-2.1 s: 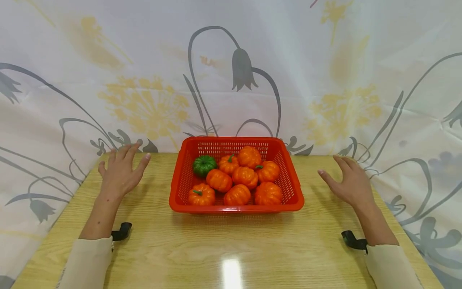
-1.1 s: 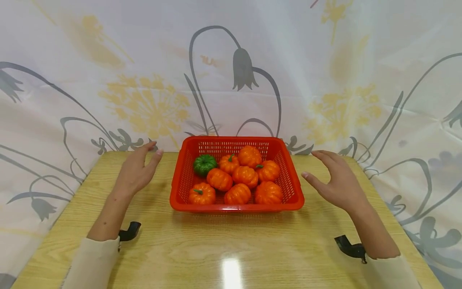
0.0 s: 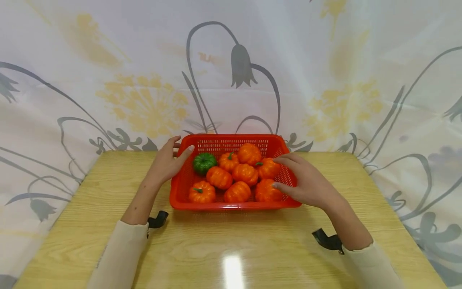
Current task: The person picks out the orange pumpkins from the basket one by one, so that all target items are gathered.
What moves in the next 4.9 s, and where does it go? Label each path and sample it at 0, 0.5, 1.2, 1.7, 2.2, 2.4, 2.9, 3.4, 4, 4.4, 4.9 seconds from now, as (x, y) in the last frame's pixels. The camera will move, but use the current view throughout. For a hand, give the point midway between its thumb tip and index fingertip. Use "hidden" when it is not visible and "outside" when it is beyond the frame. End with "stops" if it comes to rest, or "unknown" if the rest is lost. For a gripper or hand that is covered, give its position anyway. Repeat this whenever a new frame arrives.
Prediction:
small orange pumpkin: (268, 192) (268, 192) (268, 191) (269, 189) (273, 182) (274, 181) (282, 175) (285, 168) (290, 160) (296, 155) (302, 151)
right hand: (275, 173) (269, 184) (271, 189) (271, 186) (277, 179) (277, 179) (276, 174) (282, 168) (286, 159) (294, 154) (300, 151)

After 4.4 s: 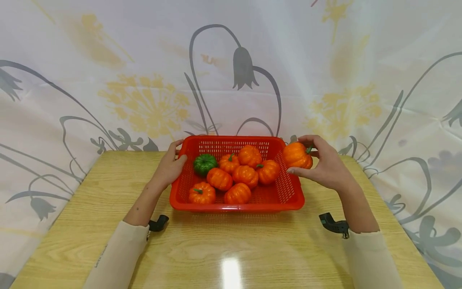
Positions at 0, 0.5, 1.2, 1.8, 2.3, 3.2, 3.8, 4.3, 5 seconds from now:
small orange pumpkin: (297, 157) (303, 153) (305, 154) (303, 160) stops
right hand: (294, 156) (300, 153) (305, 151) (304, 160) (302, 163) (302, 162) (307, 153) (291, 153) (269, 164)

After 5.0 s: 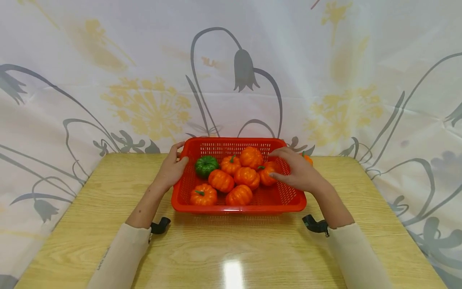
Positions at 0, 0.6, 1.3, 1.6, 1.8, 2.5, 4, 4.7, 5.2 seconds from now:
small orange pumpkin: (269, 173) (269, 173) (269, 174) (269, 174) (270, 174) (277, 165) (317, 150) (325, 154) (327, 158)
right hand: (271, 165) (266, 170) (267, 173) (267, 174) (268, 174) (279, 166) (318, 151) (326, 153) (328, 157)

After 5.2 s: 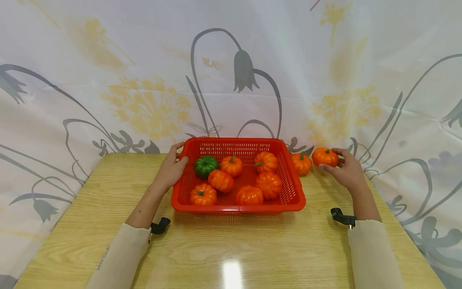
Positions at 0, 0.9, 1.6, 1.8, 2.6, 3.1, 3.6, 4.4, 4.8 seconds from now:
right hand: (327, 157) (326, 163) (326, 157) (325, 151) (303, 147) (284, 153) (276, 157) (269, 160) (269, 161)

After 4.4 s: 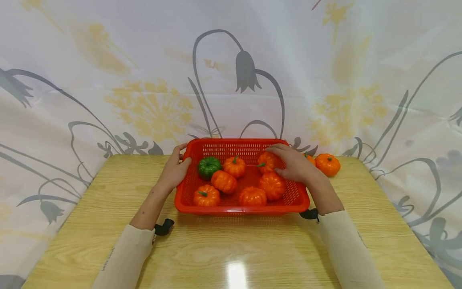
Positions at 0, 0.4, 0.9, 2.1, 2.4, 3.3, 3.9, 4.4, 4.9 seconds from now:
small orange pumpkin: (269, 162) (268, 162) (269, 163) (270, 160) (271, 157) (284, 153) (295, 154) (305, 156) (315, 153)
right hand: (272, 160) (272, 161) (272, 160) (272, 157) (274, 156) (289, 153) (298, 155) (310, 157) (320, 153)

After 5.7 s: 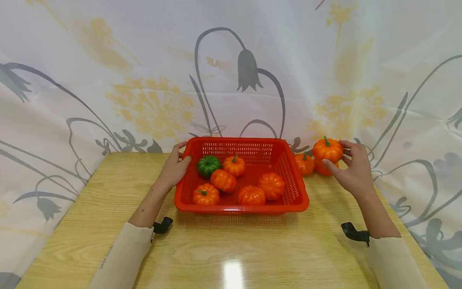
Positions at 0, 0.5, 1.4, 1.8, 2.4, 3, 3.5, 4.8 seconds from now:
small orange pumpkin: (328, 151) (336, 151) (352, 157) (354, 161) (351, 164) (350, 165) (350, 165) hidden
right hand: (332, 152) (341, 152) (357, 157) (358, 162) (356, 166) (355, 166) (358, 164) (320, 145)

